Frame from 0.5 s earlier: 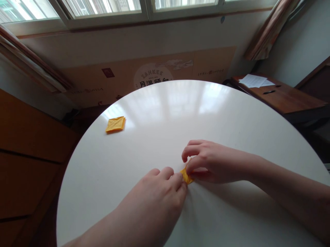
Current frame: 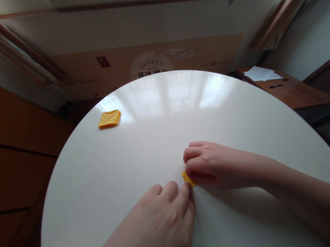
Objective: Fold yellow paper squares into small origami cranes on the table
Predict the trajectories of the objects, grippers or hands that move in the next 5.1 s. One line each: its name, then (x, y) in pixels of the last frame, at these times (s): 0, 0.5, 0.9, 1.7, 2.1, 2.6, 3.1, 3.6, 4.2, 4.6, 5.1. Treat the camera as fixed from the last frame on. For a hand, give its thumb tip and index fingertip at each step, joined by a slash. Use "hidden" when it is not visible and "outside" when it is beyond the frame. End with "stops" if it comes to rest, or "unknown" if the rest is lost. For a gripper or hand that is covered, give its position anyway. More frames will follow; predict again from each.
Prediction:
small yellow origami piece: (189, 178) (190, 177) (190, 175) (190, 174) (187, 173) (190, 175) (188, 176) (186, 170) (186, 171) (188, 172) (189, 178)
left hand: (181, 219)/(190, 206) (185, 220)/(190, 205) (186, 210)/(196, 197) (183, 204)/(189, 199) (183, 203)/(188, 199) (186, 204)/(190, 196) unknown
right hand: (193, 177)/(200, 183) (192, 174)/(197, 180) (192, 174)/(197, 179) (192, 174)/(196, 179) (192, 173)/(196, 179) (190, 174)/(194, 179) (188, 173)/(191, 178) (189, 170)/(186, 163) (188, 165)/(179, 146) (188, 153)/(179, 133) (196, 166)/(183, 165)

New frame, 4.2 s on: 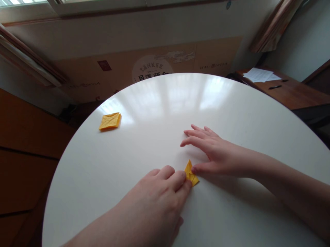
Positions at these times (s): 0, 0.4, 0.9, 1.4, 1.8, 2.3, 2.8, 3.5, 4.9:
small yellow origami piece: (190, 174) (192, 175) (193, 183) (191, 194) (191, 194) (195, 182) (189, 177) (181, 159) (183, 176)
left hand: (179, 213)/(193, 188) (186, 213)/(194, 195) (186, 187)/(180, 199) (175, 153)/(168, 162) (168, 142)/(162, 152) (174, 149)/(172, 156) (191, 176)/(192, 170) (185, 157)/(179, 157) (189, 166)/(180, 168)
right hand: (192, 169)/(182, 149) (191, 156)/(181, 135) (200, 169)/(187, 169) (199, 188)/(192, 186) (196, 198)/(191, 195) (198, 182)/(202, 185) (190, 179)/(194, 185) (187, 161)/(187, 160) (192, 177)/(188, 178)

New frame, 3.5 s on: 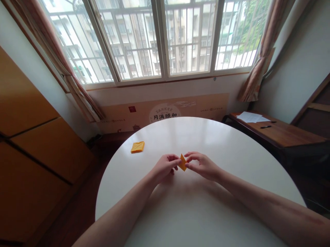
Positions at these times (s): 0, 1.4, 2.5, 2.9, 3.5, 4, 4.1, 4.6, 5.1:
small yellow origami piece: (183, 163) (183, 170) (186, 172) (188, 172) (192, 176) (190, 175) (190, 177) stops
left hand: (184, 161)/(182, 163) (186, 164)/(182, 169) (178, 161)/(181, 162) (184, 173)/(194, 173) (185, 191)/(197, 189) (182, 195)/(193, 184) stops
right hand: (185, 164)/(186, 165) (187, 169)/(185, 171) (190, 174)/(189, 176) (191, 174)/(189, 174) (193, 181)/(192, 180) stops

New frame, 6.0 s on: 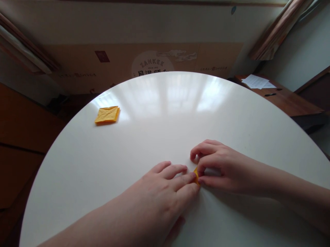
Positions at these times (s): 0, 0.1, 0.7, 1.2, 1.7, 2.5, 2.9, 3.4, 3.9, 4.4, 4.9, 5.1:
small yellow origami piece: (196, 177) (196, 176) (196, 179) (196, 179) (196, 177) (196, 179) (196, 177) (198, 175) (192, 170) stops
left hand: (185, 215)/(205, 199) (185, 213)/(206, 199) (187, 210)/(205, 203) (189, 206)/(206, 206) (189, 205)/(202, 198) (186, 211)/(200, 206) (190, 209)/(203, 197) (189, 208)/(205, 194) (197, 212)/(201, 177) (197, 211)/(202, 180) (198, 211)/(203, 181) (200, 215)/(203, 180)
right hand: (199, 178)/(200, 182) (199, 178)/(201, 181) (199, 177)/(202, 181) (200, 176)/(202, 182) (200, 176)/(203, 181) (200, 176)/(203, 182) (199, 175)/(201, 179) (200, 160)/(200, 157) (206, 174)/(200, 179) (209, 177)/(201, 183) (205, 171)/(197, 175) (205, 172)/(198, 176)

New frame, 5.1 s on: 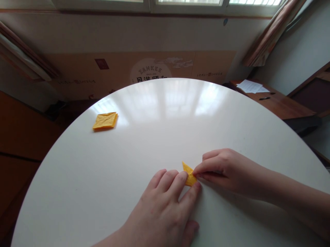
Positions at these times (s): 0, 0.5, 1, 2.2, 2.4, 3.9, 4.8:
small yellow origami piece: (189, 176) (191, 176) (195, 178) (195, 178) (195, 178) (201, 185) (196, 179)
left hand: (198, 222)/(200, 186) (197, 215)/(201, 188) (199, 223)/(201, 188) (197, 220)/(201, 187) (197, 221)/(201, 187) (189, 207)/(201, 194) (204, 237)/(210, 229)
right hand: (202, 177)/(195, 182) (200, 176)/(193, 180) (206, 173)/(204, 181) (208, 174)/(213, 183) (210, 175)/(217, 185) (206, 172)/(203, 174) (208, 177)/(207, 184)

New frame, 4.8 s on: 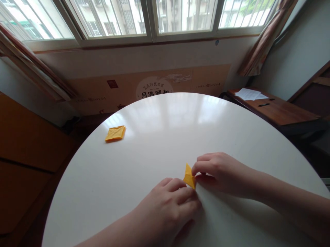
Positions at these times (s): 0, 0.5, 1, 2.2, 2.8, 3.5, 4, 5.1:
left hand: (194, 223)/(199, 218) (175, 181)/(185, 177) (181, 186)/(188, 187) (181, 200)/(192, 197) (182, 193)/(194, 184) (185, 193)/(194, 183) (185, 194)/(191, 190) (186, 204)/(186, 196)
right hand: (200, 176)/(199, 182) (192, 188)/(198, 187) (194, 186)/(194, 185) (194, 180)/(195, 181) (195, 176)/(193, 182) (200, 173)/(194, 174) (204, 179)/(202, 183) (201, 182)/(200, 189)

